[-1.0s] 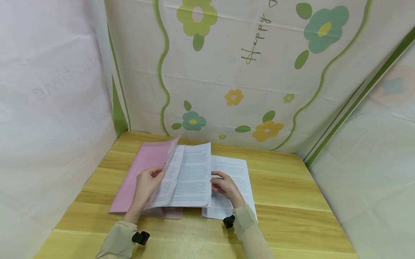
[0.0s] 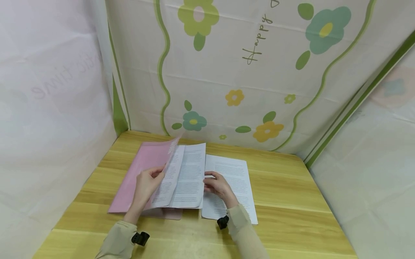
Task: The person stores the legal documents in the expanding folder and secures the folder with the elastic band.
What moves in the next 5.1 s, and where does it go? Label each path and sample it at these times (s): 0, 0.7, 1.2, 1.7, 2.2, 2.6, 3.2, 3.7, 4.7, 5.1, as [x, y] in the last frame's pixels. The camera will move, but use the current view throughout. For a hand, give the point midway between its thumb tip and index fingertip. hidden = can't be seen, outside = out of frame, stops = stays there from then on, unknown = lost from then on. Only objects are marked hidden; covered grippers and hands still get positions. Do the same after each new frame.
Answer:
stack of printed documents: [182, 177] [179, 178] [177, 178] [175, 178] [173, 178] [172, 178] [170, 178] [169, 177] stops
right hand: [203, 179] [201, 180] [197, 179] [193, 179] [191, 181] [188, 179] [184, 180] [180, 179] [176, 180] [175, 179]

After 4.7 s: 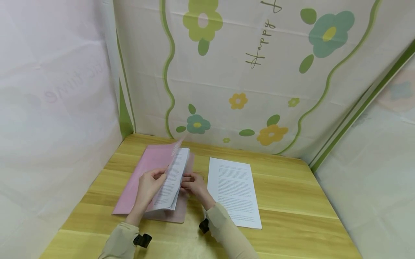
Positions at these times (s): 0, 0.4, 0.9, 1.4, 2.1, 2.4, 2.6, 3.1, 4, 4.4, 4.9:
right hand: [180, 182] [178, 181] [186, 181] [200, 183] [217, 183] [224, 185] [228, 186] [240, 187] [249, 191] stops

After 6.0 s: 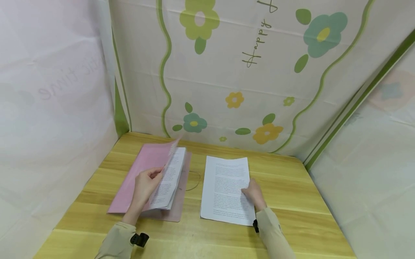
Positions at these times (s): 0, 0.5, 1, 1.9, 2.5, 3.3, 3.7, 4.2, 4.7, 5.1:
stack of printed documents: [228, 189] [228, 189] [229, 182] [216, 179] [208, 180] [205, 180] [205, 179] [204, 177] [202, 177] [198, 179]
right hand: [248, 188] [250, 185] [251, 185] [238, 182] [229, 181] [227, 180] [226, 181] [225, 179] [224, 179] [219, 180]

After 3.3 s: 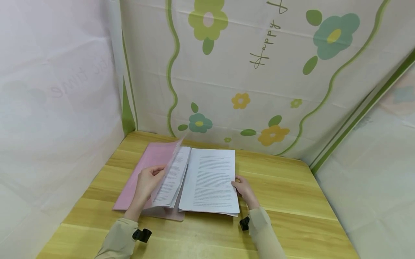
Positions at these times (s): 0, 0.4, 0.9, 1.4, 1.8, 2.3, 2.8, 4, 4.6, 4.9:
stack of printed documents: [210, 181] [210, 180] [209, 177] [207, 178] [203, 180] [199, 182] [199, 183] [192, 183] [187, 182] [186, 181]
right hand: [231, 181] [231, 182] [230, 180] [228, 180] [223, 181] [219, 182] [219, 183] [215, 181] [210, 179] [208, 180]

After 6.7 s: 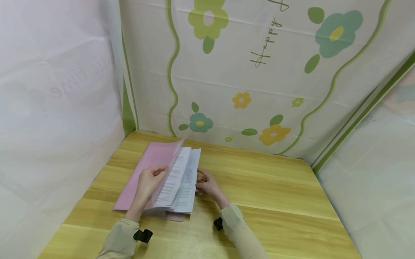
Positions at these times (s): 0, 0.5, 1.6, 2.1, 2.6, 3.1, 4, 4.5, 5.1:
left hand: [164, 170] [163, 170] [162, 170] [162, 170] [164, 171] [170, 174] [182, 191] [183, 198] [180, 200]
right hand: [195, 178] [191, 178] [186, 178] [185, 178] [183, 177] [191, 180] [206, 179] [204, 181] [200, 181]

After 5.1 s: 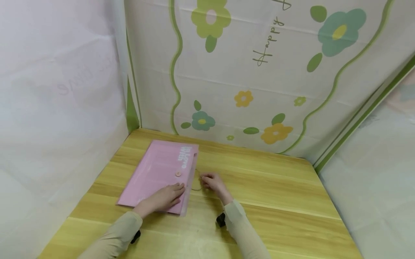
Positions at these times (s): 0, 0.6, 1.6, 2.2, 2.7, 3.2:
pink expanding folder: [161, 175] [171, 178] [173, 177] stops
left hand: [182, 196] [192, 199] [174, 190] stops
right hand: [201, 178] [196, 177] [195, 180] [189, 177] stops

